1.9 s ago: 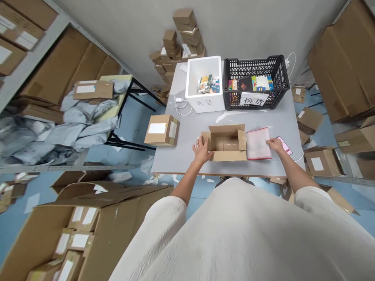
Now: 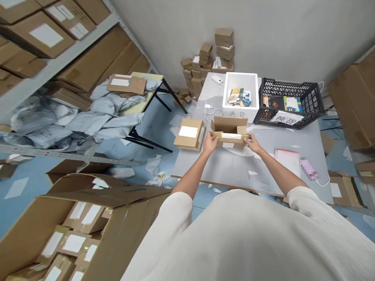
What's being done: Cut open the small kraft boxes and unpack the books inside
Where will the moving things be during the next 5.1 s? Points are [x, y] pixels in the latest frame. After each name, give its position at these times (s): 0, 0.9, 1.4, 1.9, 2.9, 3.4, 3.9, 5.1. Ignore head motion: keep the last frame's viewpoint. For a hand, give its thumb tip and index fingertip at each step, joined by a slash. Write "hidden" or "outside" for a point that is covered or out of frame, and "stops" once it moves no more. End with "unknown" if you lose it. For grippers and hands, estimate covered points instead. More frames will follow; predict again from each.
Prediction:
red book: [287, 162] [287, 162] [287, 163] [285, 162] [267, 157] [261, 158] [261, 158] [284, 162]
white translucent wrapping sheet: [287, 163] [287, 163] [286, 163] [284, 162] [266, 157] [262, 156] [262, 156] [283, 162]
left hand: [218, 137]/[214, 131] [245, 150]/[249, 141] [275, 168]/[277, 160] [275, 178]/[276, 170] [257, 159]/[255, 156] [250, 167]/[249, 161] [251, 164]/[250, 162] [262, 172]/[262, 168]
right hand: [242, 139]/[245, 134] [269, 151]/[269, 145] [294, 169]/[295, 164] [294, 169]/[293, 167] [266, 166]/[261, 163] [261, 169]/[257, 166] [258, 168]/[259, 164] [283, 168]/[282, 163]

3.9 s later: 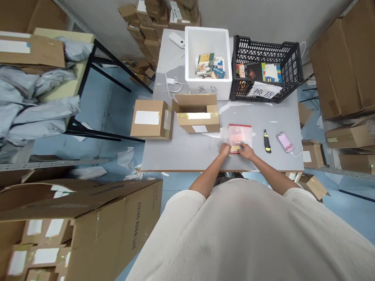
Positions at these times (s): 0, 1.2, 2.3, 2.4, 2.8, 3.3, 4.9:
red book: [240, 139] [263, 140] [267, 139] [267, 139] [267, 139] [267, 139] [256, 133]
white translucent wrapping sheet: [241, 137] [263, 140] [269, 142] [266, 145] [265, 151] [270, 150] hidden
clear plastic wrapping sheet: [229, 136] [235, 138] stops
left hand: [230, 147]/[230, 144] [242, 153]/[242, 148] [242, 152]/[241, 149] [243, 151]/[242, 147] [252, 149]/[254, 145] [262, 152]/[264, 148] [259, 145]/[257, 139]
right hand: [238, 150]/[239, 145] [261, 147]/[261, 142] [277, 145]/[276, 145] [274, 147]/[273, 148] [271, 151]/[270, 149] [272, 151]/[270, 149] unknown

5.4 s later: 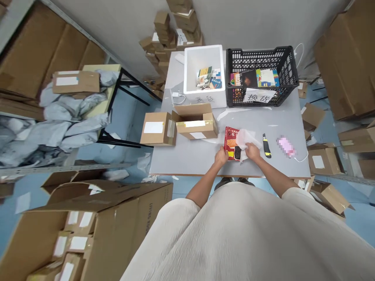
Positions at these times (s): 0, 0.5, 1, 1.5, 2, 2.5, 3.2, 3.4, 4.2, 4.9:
white translucent wrapping sheet: [248, 141] [245, 144] [263, 131] [265, 124] [258, 132] [240, 136] [195, 101] [193, 104] [197, 123] [196, 117]
left hand: [226, 151]/[225, 150] [216, 154]/[216, 152] [227, 149]/[226, 148] [240, 141]/[239, 132] [253, 136]/[254, 131] [236, 136]/[238, 132] [179, 109]/[186, 100] [180, 113]/[185, 104] [190, 129]/[195, 121] [193, 127]/[197, 123]
right hand: [247, 149]/[245, 145] [246, 151]/[244, 150] [264, 141]/[262, 138] [267, 136]/[263, 131] [259, 137]/[254, 134] [239, 140]/[236, 135] [195, 103]/[193, 95] [195, 108]/[193, 102] [199, 125]/[198, 118] [202, 129]/[199, 122]

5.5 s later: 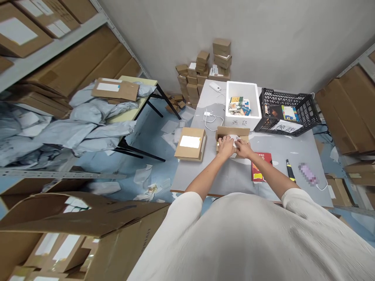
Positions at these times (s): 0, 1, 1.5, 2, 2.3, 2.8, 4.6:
red book: [262, 167] [261, 166] [259, 164] [268, 166] [272, 164] [262, 166] [277, 170]
left hand: [232, 146]/[233, 143] [258, 166]/[261, 161] [259, 176]/[258, 169] [267, 178]/[267, 171] [276, 174]/[275, 168] [267, 169]/[264, 163] [273, 176]/[273, 173]
right hand: [237, 150]/[234, 143] [273, 164]/[269, 158] [274, 173]/[270, 168] [279, 172]/[280, 173] [283, 166]/[285, 169] [271, 169]/[270, 171] [288, 173]/[287, 173]

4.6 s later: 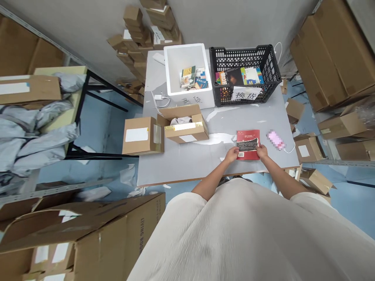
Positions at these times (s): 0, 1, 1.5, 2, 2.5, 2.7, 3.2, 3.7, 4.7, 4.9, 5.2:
red book: [248, 144] [226, 146] [228, 146] [232, 144] [236, 134] [231, 125] [215, 109] [200, 93] [192, 79] stops
right hand: [256, 145]/[255, 146] [236, 153]/[235, 152] [236, 154]/[235, 152] [242, 152]/[241, 152] [247, 144]/[247, 143] [245, 135]/[244, 134] [225, 122]/[222, 119] [204, 99]/[205, 95] [203, 112]/[204, 109] [204, 126]/[206, 120] [204, 130]/[204, 123]

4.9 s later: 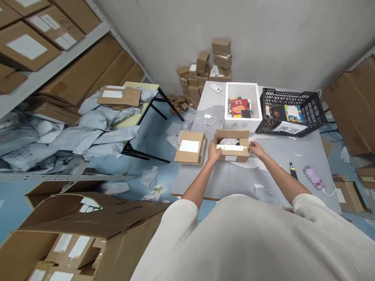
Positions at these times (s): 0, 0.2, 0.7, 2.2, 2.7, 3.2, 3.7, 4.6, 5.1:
open kraft box: [232, 146] [234, 147] [251, 139] [368, 202] [366, 167] [366, 167] hidden hidden hidden
white translucent wrapping sheet: [230, 142] [233, 143] [251, 138] hidden hidden hidden hidden hidden hidden
sealed kraft box with white label: [191, 148] [191, 148] [191, 148] [191, 148] [191, 148] [191, 148] [191, 148] [195, 147] [203, 148]
left hand: [221, 147]/[215, 138] [222, 150]/[220, 143] [237, 145]/[236, 135] [356, 189]/[367, 183] [338, 184]/[347, 179] [305, 173]/[310, 167] [256, 164]/[260, 157] [188, 161]/[185, 153] [197, 163]/[194, 155]
right hand: [247, 148]/[248, 143] [247, 152]/[247, 145] [265, 148]/[267, 139] outside [367, 207]/[361, 201] [328, 183]/[323, 179] [278, 166]/[275, 162] [202, 164]/[201, 157] [206, 165]/[210, 152]

